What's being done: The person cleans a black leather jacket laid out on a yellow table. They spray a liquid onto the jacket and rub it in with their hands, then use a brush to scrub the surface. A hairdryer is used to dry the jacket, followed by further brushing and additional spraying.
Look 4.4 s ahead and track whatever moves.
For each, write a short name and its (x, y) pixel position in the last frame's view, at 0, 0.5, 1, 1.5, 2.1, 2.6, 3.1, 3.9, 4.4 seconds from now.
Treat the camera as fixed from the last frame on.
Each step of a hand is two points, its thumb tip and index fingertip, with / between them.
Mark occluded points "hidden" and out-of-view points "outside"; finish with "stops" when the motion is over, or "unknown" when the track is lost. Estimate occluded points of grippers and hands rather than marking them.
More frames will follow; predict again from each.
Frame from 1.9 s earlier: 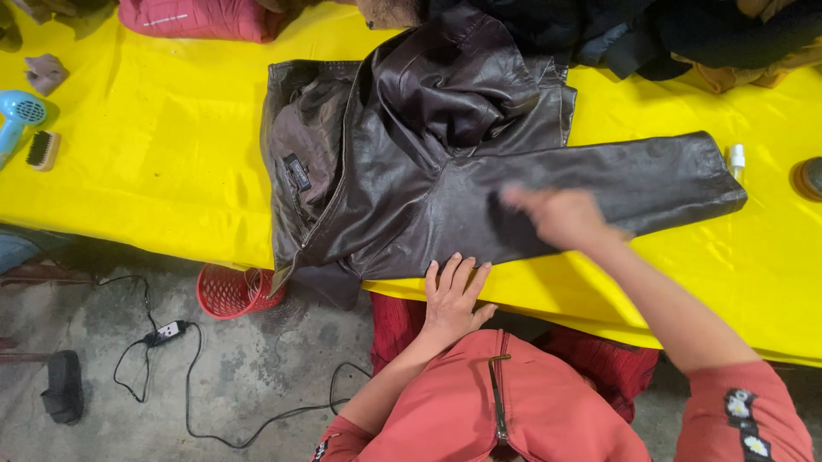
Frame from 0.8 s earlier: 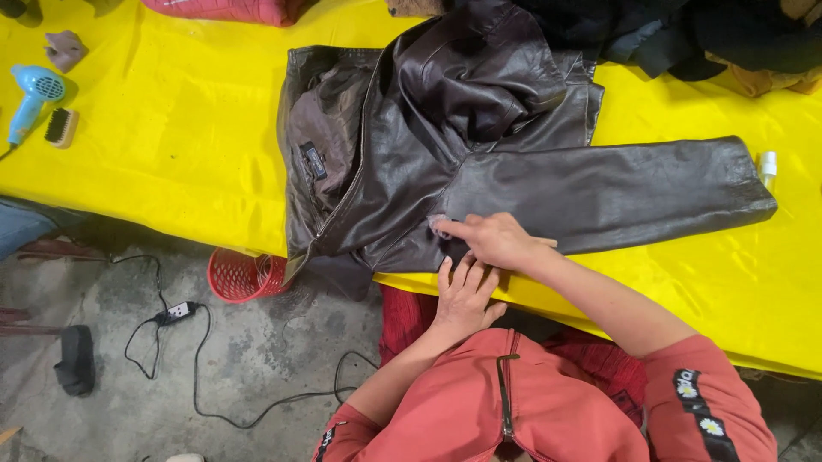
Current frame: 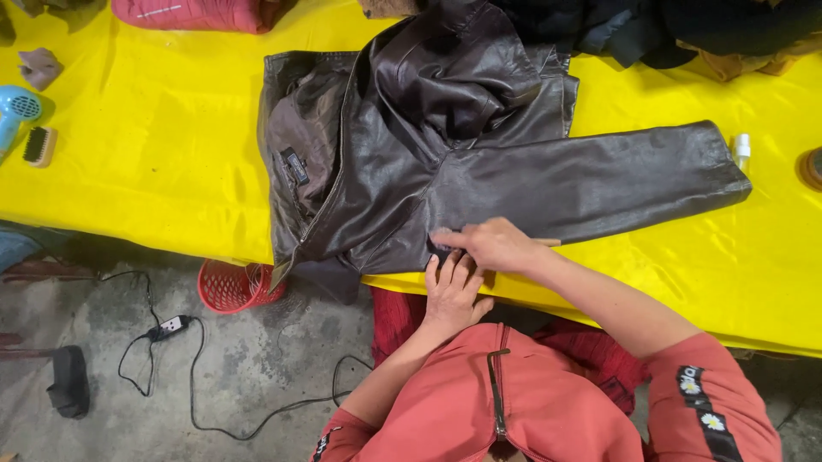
wooden-handled dauber brush: (444, 237) (479, 234) (496, 175) outside outside outside hidden hidden hidden
small clear spray bottle with white top: (741, 151) (741, 151) (741, 151) (741, 151) (741, 151) (743, 115) (506, 199) (536, 156) (540, 150)
left hand: (496, 294)/(487, 260) (496, 295)/(489, 259) (495, 294)/(489, 259) (499, 295)/(487, 261) (501, 297)/(488, 261) (494, 292)/(486, 259) (501, 298)/(490, 259) (522, 280)/(501, 226) (477, 297)/(469, 247)
right hand: (467, 239)/(434, 231) (508, 237)/(476, 229) (513, 189)/(487, 177) outside (789, 161)/(807, 149) (723, 127)/(744, 118) (495, 204)/(488, 183) (531, 155)/(535, 136) (535, 152)/(539, 133)

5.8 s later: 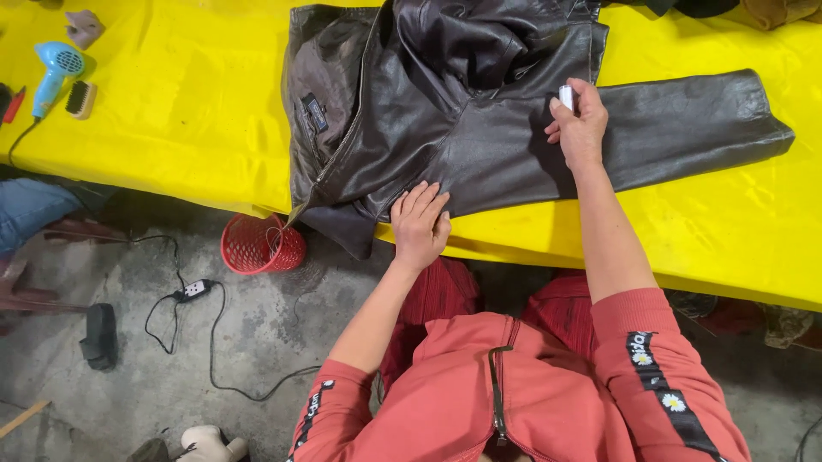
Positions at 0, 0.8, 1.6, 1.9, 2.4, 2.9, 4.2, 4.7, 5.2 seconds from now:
small clear spray bottle with white top: (566, 100) (558, 93) (457, 129) (483, 127) (480, 125) (459, 121) (553, 87) (571, 102) (521, 110)
left hand: (445, 213)/(447, 196) (411, 146)/(420, 139) (407, 153)/(414, 142) (410, 150)/(423, 130) (455, 133)/(456, 91) (450, 141)/(456, 94) (456, 143)/(458, 96) stops
right hand: (554, 100)/(564, 82) (546, 104)/(550, 69) (458, 132)/(442, 109) (474, 135)/(472, 105) (479, 133)/(472, 109) (466, 126)/(461, 108) (534, 98)/(540, 83) (551, 115)/(564, 90) (512, 120)/(506, 92)

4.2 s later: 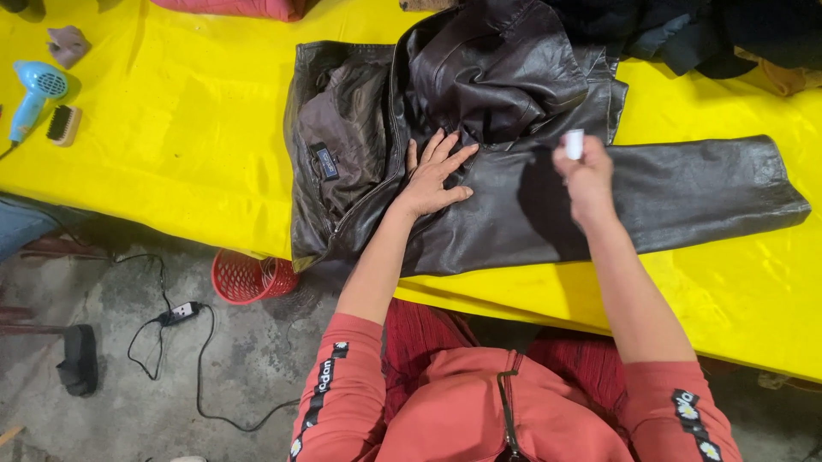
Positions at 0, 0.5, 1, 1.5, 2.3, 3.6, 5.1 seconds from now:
small clear spray bottle with white top: (574, 146) (592, 162) (540, 167) (559, 150) (566, 191) (597, 181) (531, 202)
left hand: (471, 194)/(475, 148) (472, 198)/(475, 148) (472, 199)/(475, 147) (472, 198)/(474, 146) (476, 200)/(475, 145) (477, 194)/(474, 146) (430, 270)/(414, 222)
right hand: (554, 155)/(561, 140) (571, 173)/(585, 149) (530, 176)/(525, 148) (542, 158)/(553, 127) (552, 205)/(554, 171) (579, 188)/(595, 160) (526, 208)/(521, 190)

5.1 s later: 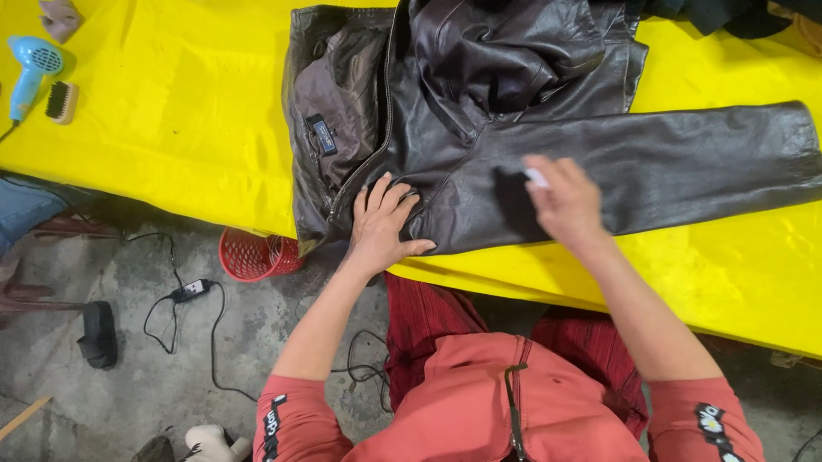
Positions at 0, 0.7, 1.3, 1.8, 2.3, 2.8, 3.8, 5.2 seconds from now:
small clear spray bottle with white top: (537, 178) (438, 219) (417, 233) (502, 228) (549, 223) (577, 219) (553, 130) (529, 217)
left hand: (431, 249)/(415, 199) (413, 252)/(395, 214) (404, 251)/(393, 212) (421, 246)/(417, 217) (477, 293)/(476, 244) (515, 296)/(514, 243) (509, 287)/(521, 244) (508, 282)/(526, 245)
right hand: (531, 185)/(526, 165) (438, 225)/(423, 207) (416, 244)/(395, 233) (503, 235)/(482, 225) (556, 230)/(550, 215) (567, 228)/(562, 206) (536, 143)/(543, 121) (527, 226)/(517, 202)

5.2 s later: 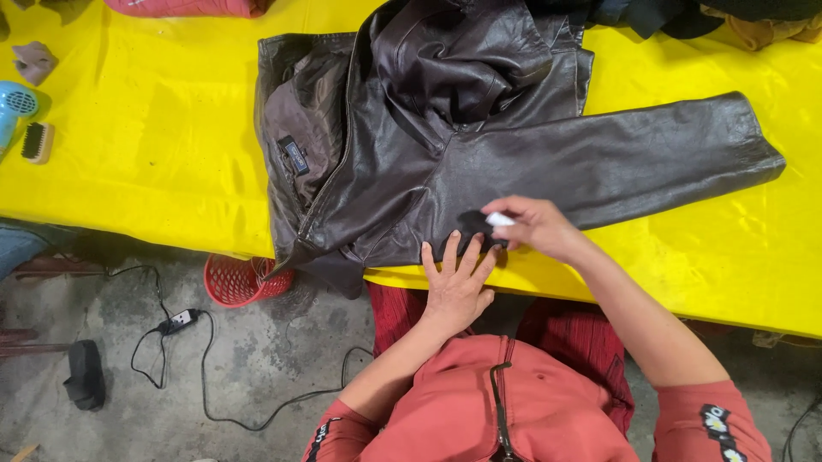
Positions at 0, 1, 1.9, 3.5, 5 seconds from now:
small clear spray bottle with white top: (500, 221) (726, 128) outside stops
left hand: (487, 286)/(498, 248) (478, 285)/(494, 248) (478, 284)/(491, 245) (500, 192)/(492, 146) (487, 200)/(478, 149)
right hand: (497, 230)/(486, 208) (709, 135)/(716, 105) (668, 154)/(702, 130) (651, 159)/(663, 137) unknown

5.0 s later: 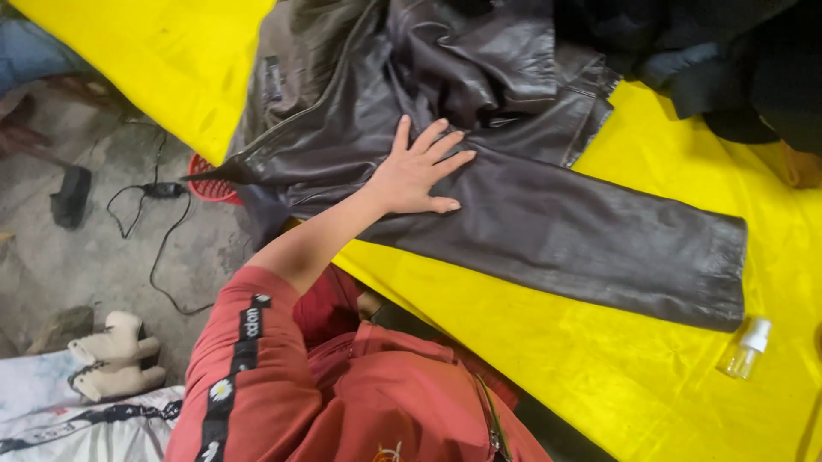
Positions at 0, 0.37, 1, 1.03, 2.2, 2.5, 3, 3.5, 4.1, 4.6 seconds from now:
black hairdryer: hidden hidden (648, 256) (627, 252) (580, 239) (580, 245) (590, 242) (616, 231) (578, 264) (583, 273)
left hand: (456, 208)/(470, 154) (448, 186)/(462, 151) (327, 217)/(327, 192) (327, 219)/(326, 192) (400, 311)/(414, 245) (395, 276)/(382, 207) (435, 227)/(431, 175) (488, 270)/(512, 228) (451, 331)/(466, 255) (443, 316)/(453, 245)

